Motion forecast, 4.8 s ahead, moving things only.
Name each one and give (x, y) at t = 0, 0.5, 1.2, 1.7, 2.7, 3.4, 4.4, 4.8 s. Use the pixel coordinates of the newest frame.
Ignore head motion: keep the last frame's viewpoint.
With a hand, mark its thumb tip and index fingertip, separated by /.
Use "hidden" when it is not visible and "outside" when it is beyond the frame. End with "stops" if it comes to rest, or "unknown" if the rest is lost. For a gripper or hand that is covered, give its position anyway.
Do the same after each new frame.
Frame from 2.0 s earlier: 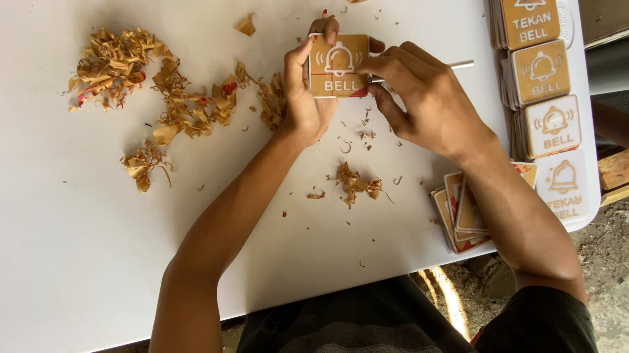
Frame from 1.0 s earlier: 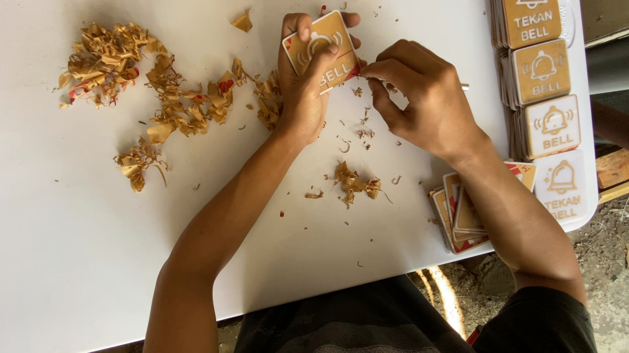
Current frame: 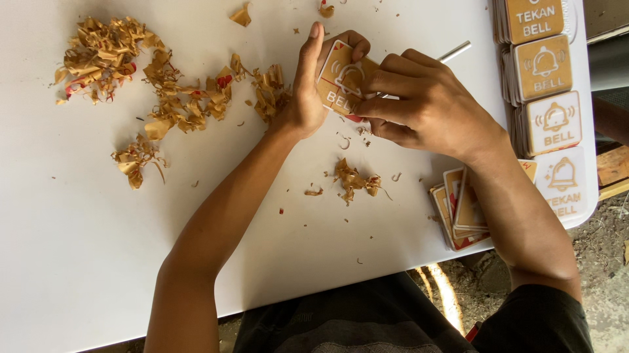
silver craft knife: (418, 74) (413, 77) (416, 77) (406, 80) (415, 77) (415, 77) (403, 79) (403, 80)
left hand: (319, 23)/(353, 65) (319, 23)/(353, 66) (318, 23)/(352, 63) (310, 27)/(349, 65) (312, 26)/(351, 68) (305, 25)/(346, 64) (302, 30)/(341, 64) (305, 30)/(342, 64)

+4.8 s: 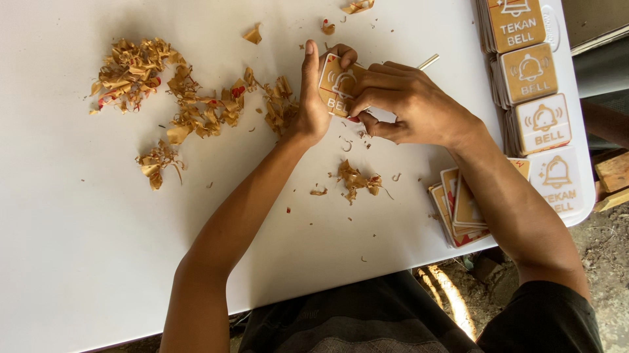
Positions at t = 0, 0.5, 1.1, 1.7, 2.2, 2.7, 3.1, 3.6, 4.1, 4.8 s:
square BELL sign with tan paper and red corners: (346, 86) (346, 85) (347, 80) (344, 78) (344, 71) (352, 55) (396, 87) (369, 71) (369, 79) (370, 83)
silver craft knife: (397, 84) (394, 85) (399, 91) (402, 93) (423, 81) (423, 65) (442, 51) (430, 54) (411, 72) (406, 73)
left hand: (309, 43)/(343, 72) (307, 41)/(342, 71) (308, 37)/(347, 65) (304, 38)/(340, 61) (314, 39)/(342, 50) (359, 59)/(351, 9) (380, 88)/(378, 61) (365, 62)/(373, 36) (348, 46)/(385, 50) (351, 49)/(381, 57)
right hand: (356, 116)/(353, 114) (359, 114)/(356, 115) (367, 127)/(355, 109) (392, 104)/(369, 109) (389, 79)/(384, 85) (384, 66)/(401, 47) (395, 45)/(423, 17) (414, 41)/(412, 42) (373, 69)/(366, 60) (371, 74)/(360, 70)

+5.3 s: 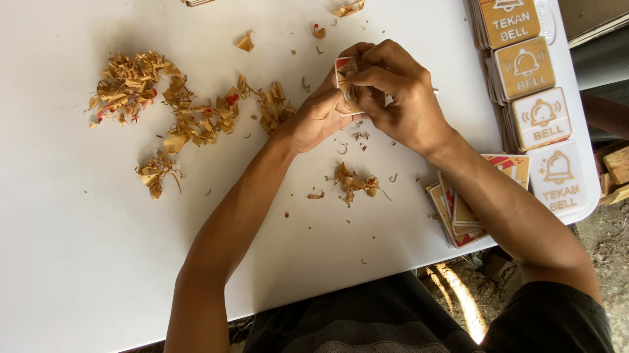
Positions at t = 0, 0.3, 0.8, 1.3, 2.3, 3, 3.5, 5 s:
square BELL sign with tan paper and red corners: (359, 85) (355, 86) (356, 86) (364, 90) (361, 89) (359, 90) (368, 98) (371, 101)
silver craft knife: (389, 83) (386, 84) (383, 84) (389, 82) (400, 78) (388, 83) (389, 80) (415, 58)
left hand: (355, 97)/(374, 49) (348, 106)/(369, 51) (348, 108)/(374, 56) (350, 109)/(373, 72) (349, 96)/(373, 66) (349, 99)/(373, 65) (354, 106)/(382, 79) (356, 108)/(393, 81)
right hand: (354, 80)/(350, 85) (344, 79)/(344, 80) (344, 77)/(343, 76) (359, 78)/(353, 66) (360, 71)/(353, 75) (357, 71)/(351, 73) (358, 70)/(361, 71) (400, 34)/(395, 50)

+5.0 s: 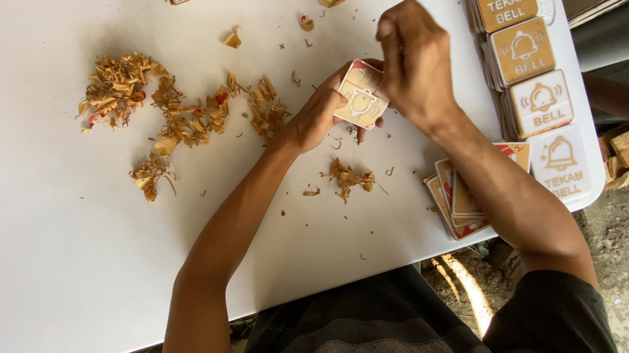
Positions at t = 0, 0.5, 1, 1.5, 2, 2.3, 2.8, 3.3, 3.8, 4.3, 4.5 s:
square BELL sign with tan paper and red corners: (363, 94) (354, 74) (352, 74) (348, 77) (355, 75) (362, 89) (357, 80) (361, 91) (329, 50) (305, 55) (293, 52)
silver craft knife: (405, 47) (403, 48) (385, 67) (377, 74) (381, 59) (379, 67) (421, 35) (396, 40) (394, 56) (388, 65) (378, 76)
left hand: (347, 102)/(384, 72) (346, 79)/(363, 45) (342, 84)/(362, 39) (344, 85)/(363, 39) (346, 86)/(363, 40) (355, 93)/(375, 61) (348, 88)/(374, 44) (349, 98)/(350, 66) (329, 65)/(333, 62) (285, 39)/(307, 14) (304, 43)/(290, 22)
right hand: (388, 22)/(384, 39) (382, 50)/(351, 26) (355, 60)/(339, 53) (349, 62)/(342, 68) (347, 66)/(354, 43) (346, 56)/(349, 62) (407, 8)/(408, 35) (356, 63)/(359, 29) (353, 67)/(375, 16) (363, 68)/(344, 54) (351, 71)/(342, 62)

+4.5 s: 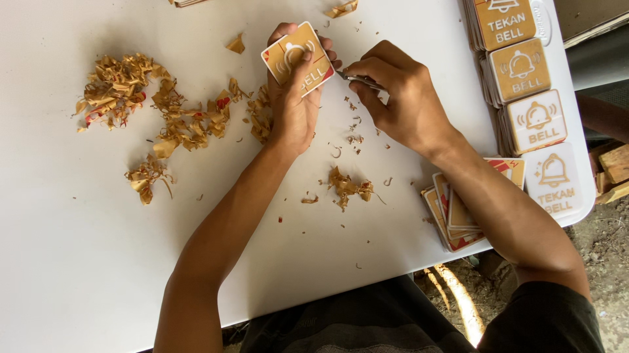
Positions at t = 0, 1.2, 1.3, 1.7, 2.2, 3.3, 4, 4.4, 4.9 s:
square BELL sign with tan paper and red corners: (298, 61) (307, 57) (307, 57) (310, 58) (312, 59) (328, 76) (329, 82) stops
silver craft knife: (381, 88) (380, 88) (380, 89) (382, 85) (392, 80) (418, 76) stops
left hand: (310, 53)/(296, 31) (320, 54)/(323, 35) (320, 54)/(321, 37) (323, 58)/(319, 43) (324, 58)/(320, 45) (343, 74)/(335, 64) (345, 78)/(338, 81) stops
right hand: (354, 82)/(346, 73) (356, 76)/(351, 76) (355, 75)/(352, 75) (360, 76)/(354, 72) (364, 71)/(356, 69) (378, 87)/(366, 88) (378, 92)/(372, 99) (379, 96)/(368, 95) (379, 102)/(372, 104)

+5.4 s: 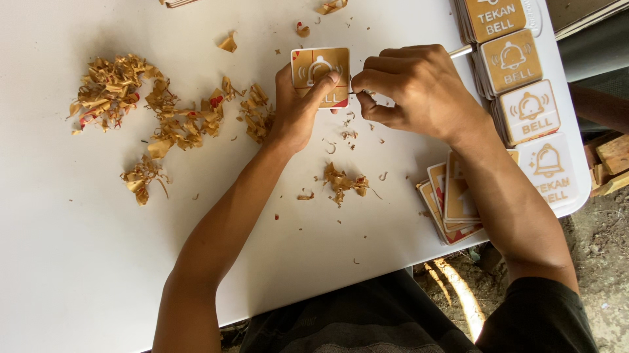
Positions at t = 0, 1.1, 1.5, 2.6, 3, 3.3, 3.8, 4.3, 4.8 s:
square BELL sign with tan paper and red corners: (320, 78) (319, 77) (318, 75) (318, 68) (314, 64) (317, 65) (311, 60) (308, 58) (333, 56)
silver craft knife: (411, 72) (408, 75) (418, 49) (375, 78) (390, 63) (376, 70) (403, 43) (396, 65) (385, 63)
left hand: (334, 74)/(330, 75) (336, 70)/(333, 74) (332, 71)/(323, 64) (333, 67)/(331, 60) (330, 61)/(326, 49) (332, 63)/(332, 59) (323, 58)/(320, 49) (318, 53)/(315, 41) (321, 63)/(324, 33)
right hand: (368, 92)/(360, 94) (361, 103)/(356, 96) (362, 60)/(377, 20) (367, 85)/(363, 86) (356, 69)/(365, 76) (349, 65)/(359, 78) (375, 31)/(386, 63) (350, 74)/(377, 81) (344, 65)/(366, 45)

